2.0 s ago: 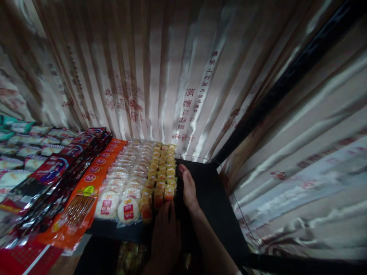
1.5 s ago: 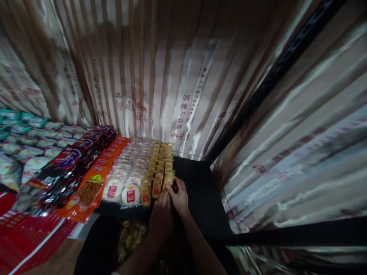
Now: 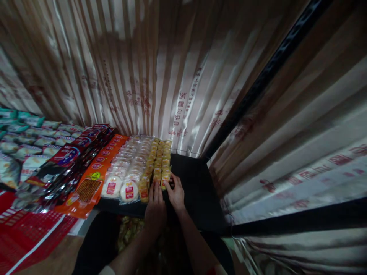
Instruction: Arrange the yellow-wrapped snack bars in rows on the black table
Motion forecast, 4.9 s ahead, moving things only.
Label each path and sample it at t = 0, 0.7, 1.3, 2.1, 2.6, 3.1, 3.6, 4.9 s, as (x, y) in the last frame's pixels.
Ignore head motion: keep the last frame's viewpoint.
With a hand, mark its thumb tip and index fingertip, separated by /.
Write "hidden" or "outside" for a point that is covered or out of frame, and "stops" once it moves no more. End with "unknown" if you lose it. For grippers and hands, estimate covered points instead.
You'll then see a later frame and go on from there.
left hand: (161, 202)/(163, 185) (165, 199)/(164, 185) (160, 205)/(162, 192) (148, 201)/(150, 189) (148, 194)/(150, 187) (148, 193)/(151, 187) (150, 193)/(154, 187) (155, 193)/(159, 181)

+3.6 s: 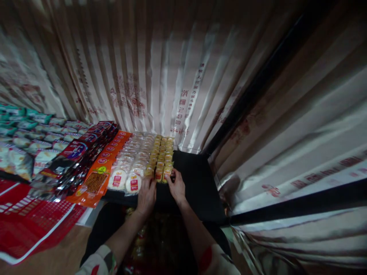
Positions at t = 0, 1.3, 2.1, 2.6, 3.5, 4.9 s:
left hand: (153, 185)/(158, 181) (158, 186)/(161, 175) (160, 185)/(162, 175) (160, 186)/(161, 174) (160, 187)/(162, 174) (167, 189)/(170, 179)

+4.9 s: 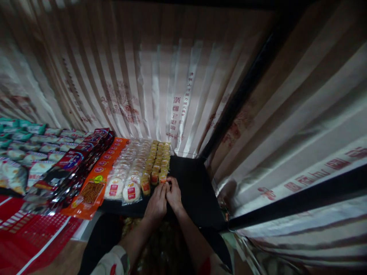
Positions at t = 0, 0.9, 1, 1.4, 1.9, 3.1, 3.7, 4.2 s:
left hand: (164, 196)/(167, 185) (162, 196)/(165, 185) (162, 197)/(165, 185) (162, 198)/(165, 185) (161, 197)/(165, 184) (164, 204)/(167, 198) (134, 246)/(139, 230) (141, 246)/(147, 235)
right hand: (168, 183)/(165, 181) (175, 170)/(172, 165) (176, 172)/(173, 167) (181, 164)/(179, 160) (171, 159)/(164, 156) (182, 200)/(175, 198) (151, 251)/(146, 239) (155, 241)/(150, 228)

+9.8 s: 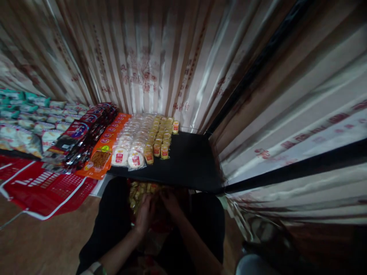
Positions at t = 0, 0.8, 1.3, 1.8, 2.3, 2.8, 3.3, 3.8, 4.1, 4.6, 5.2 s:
yellow-wrapped snack bar: hidden (173, 178) (182, 150) (177, 132) stops
left hand: (151, 201)/(156, 198) (167, 192)/(172, 188) (182, 162)/(184, 157) unknown
right hand: (159, 192)/(159, 189) (175, 185)/(174, 177) (184, 151)/(184, 146) (180, 132)/(181, 130) (178, 131)/(179, 132) (181, 136)/(180, 135) (176, 170)/(174, 164) (161, 192)/(156, 189) (158, 188)/(156, 185) unknown

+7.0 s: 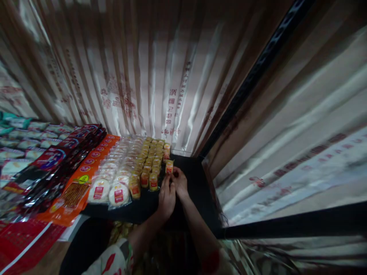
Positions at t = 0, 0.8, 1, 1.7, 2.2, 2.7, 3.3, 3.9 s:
yellow-wrapped snack bar: (169, 167) (167, 159) (167, 158) (165, 160) (164, 163) stops
left hand: (171, 184)/(171, 176) (170, 171)/(168, 164) (169, 169)/(168, 163) (170, 172)/(169, 166) (167, 199)/(168, 190) (136, 256)/(143, 245) (120, 246)/(128, 231) (133, 249)/(140, 236)
right hand: (171, 174)/(171, 170) (169, 165)/(170, 159) (168, 164)/(169, 158) (169, 167)/(168, 163) (168, 192)/(165, 184) (144, 255)/(135, 244) (139, 252)/(132, 242) (142, 254)/(139, 241)

